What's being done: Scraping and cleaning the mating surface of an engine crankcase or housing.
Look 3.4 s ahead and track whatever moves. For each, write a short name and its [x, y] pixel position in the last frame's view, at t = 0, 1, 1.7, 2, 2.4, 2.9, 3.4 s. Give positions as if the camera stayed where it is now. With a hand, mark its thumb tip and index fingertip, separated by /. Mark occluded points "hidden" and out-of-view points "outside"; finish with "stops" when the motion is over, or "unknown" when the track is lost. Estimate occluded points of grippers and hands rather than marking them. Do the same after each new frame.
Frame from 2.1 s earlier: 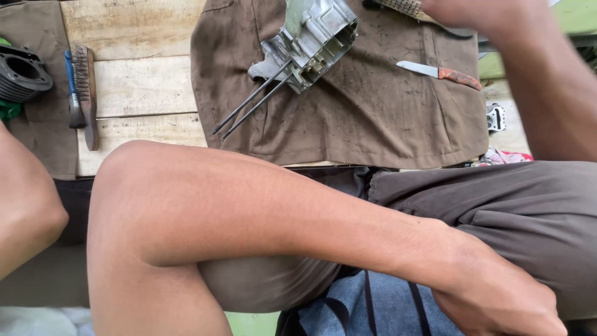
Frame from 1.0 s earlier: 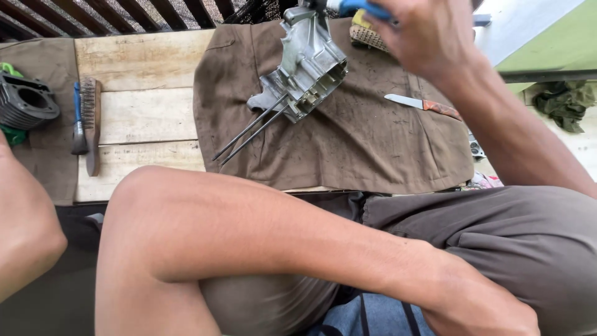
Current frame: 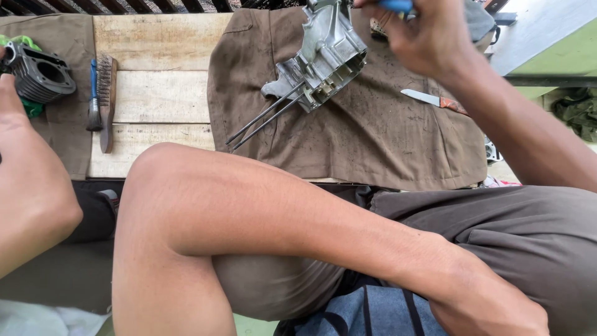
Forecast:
aluminium engine crankcase with long studs: [323, 58] [323, 58] [323, 58] [323, 58] [323, 58] [318, 63] [359, 46]
wide paintbrush with blue handle: [388, 5] [372, 90] [428, 73] stops
knife with reddish-brown handle: [437, 101] [437, 101] [437, 101] [437, 101] [437, 101] [435, 108] [454, 97]
left hand: outside/[488, 325] [491, 330]/[503, 320] [150, 123]/[149, 117] [227, 172]/[224, 168] [255, 144]/[241, 126] [256, 130]/[255, 136] [307, 87]/[290, 109]
right hand: [369, 23]/[357, 23] [364, 90]/[353, 75] [475, 64]/[478, 60] [461, 58]/[461, 59] [454, 97]/[454, 100] [456, 102]/[458, 106] [456, 100]/[459, 103]

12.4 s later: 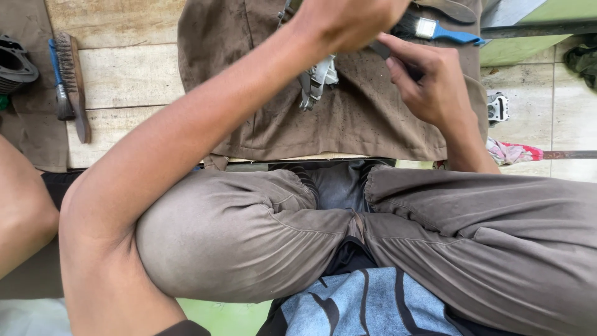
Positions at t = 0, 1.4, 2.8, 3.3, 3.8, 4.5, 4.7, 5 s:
aluminium engine crankcase with long studs: hidden hidden hidden hidden [318, 59] [318, 76] stops
knife with reddish-brown handle: [388, 52] [406, 64] outside [358, 55] [384, 41] [408, 67] [410, 70] [413, 68]
right hand: [390, 59]/[383, 34] [396, 65]/[391, 48] outside [364, 64]/[358, 43] [390, 53]/[379, 36] [395, 64]/[387, 46] [396, 66]/[387, 47] [399, 64]/[390, 42]

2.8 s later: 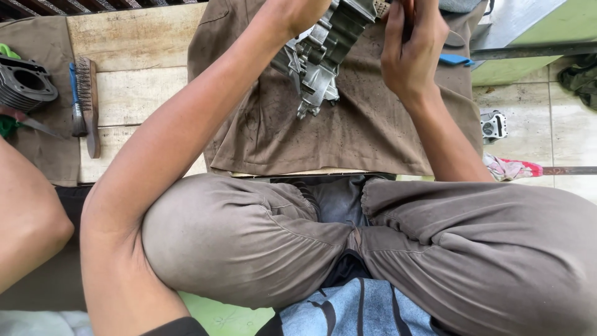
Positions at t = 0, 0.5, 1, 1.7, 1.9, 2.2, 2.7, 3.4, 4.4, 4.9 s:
aluminium engine crankcase with long studs: hidden hidden [315, 81] [313, 96] [312, 96] [311, 96] [315, 93] [315, 96] stops
knife with reddish-brown handle: [407, 13] [352, 77] [374, 64] [397, 87] [399, 90] [402, 88] [395, 70] [388, 58] [386, 60] [393, 56]
right hand: [400, 8]/outside [358, 85]/[351, 67] [380, 75]/[370, 60] [385, 85]/[377, 69] [386, 86]/[378, 69] [389, 85]/[380, 65] [397, 80]/[390, 61] [390, 71]/[383, 52] [388, 72]/[382, 53] [392, 67]/[387, 54]

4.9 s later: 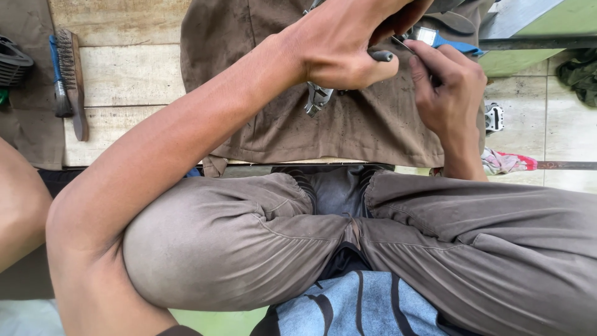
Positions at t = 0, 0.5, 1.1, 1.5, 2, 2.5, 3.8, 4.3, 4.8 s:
aluminium engine crankcase with long studs: [320, 91] [362, 21] [376, 16] [318, 19] [320, 20] [315, 18] [316, 21] [316, 22] [325, 16]
knife with reddish-brown handle: [409, 48] [399, 52] [394, 62] [408, 87] [411, 97] [407, 87] [412, 88] [413, 84] hidden
left hand: [376, 65]/[403, 23] [379, 54]/[416, 8] [378, 28]/outside [464, 15]/outside outside/[429, 13] outside outside outside/[437, 1] outside
right hand: [406, 59]/[402, 45] [401, 68]/[402, 47] [392, 70]/[390, 45] [396, 76]/[394, 61] [401, 86]/[401, 83] [390, 79]/[393, 77] [396, 83]/[396, 75] [399, 76]/[403, 71] [395, 75]/[405, 70]

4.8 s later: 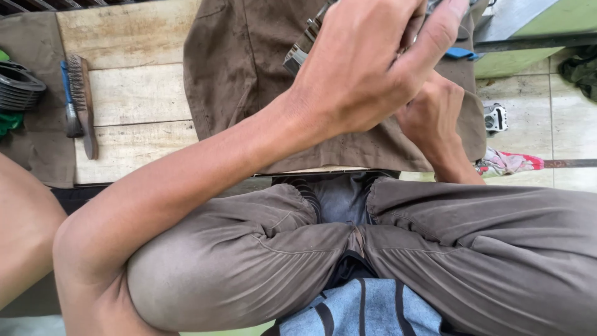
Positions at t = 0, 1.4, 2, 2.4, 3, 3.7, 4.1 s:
aluminium engine crankcase with long studs: [302, 49] [289, 61] [303, 50] [307, 50] [303, 52] [291, 59] [289, 59]
knife with reddish-brown handle: hidden [400, 98] [405, 96] [407, 104] [399, 106] [390, 108] [401, 100]
left hand: [451, 15]/[437, 9] [424, 4]/[408, 17] [442, 15]/[430, 16] [456, 19]/[400, 51] [447, 28]/[407, 47] [423, 21]/[399, 33] [422, 26]/[402, 32]
right hand: [386, 89]/[395, 84] [382, 93]/[377, 79] [388, 91]/[388, 81] [391, 99]/[389, 92] [387, 95]/[392, 94] [370, 101]/[378, 92] [387, 90]/[386, 74]

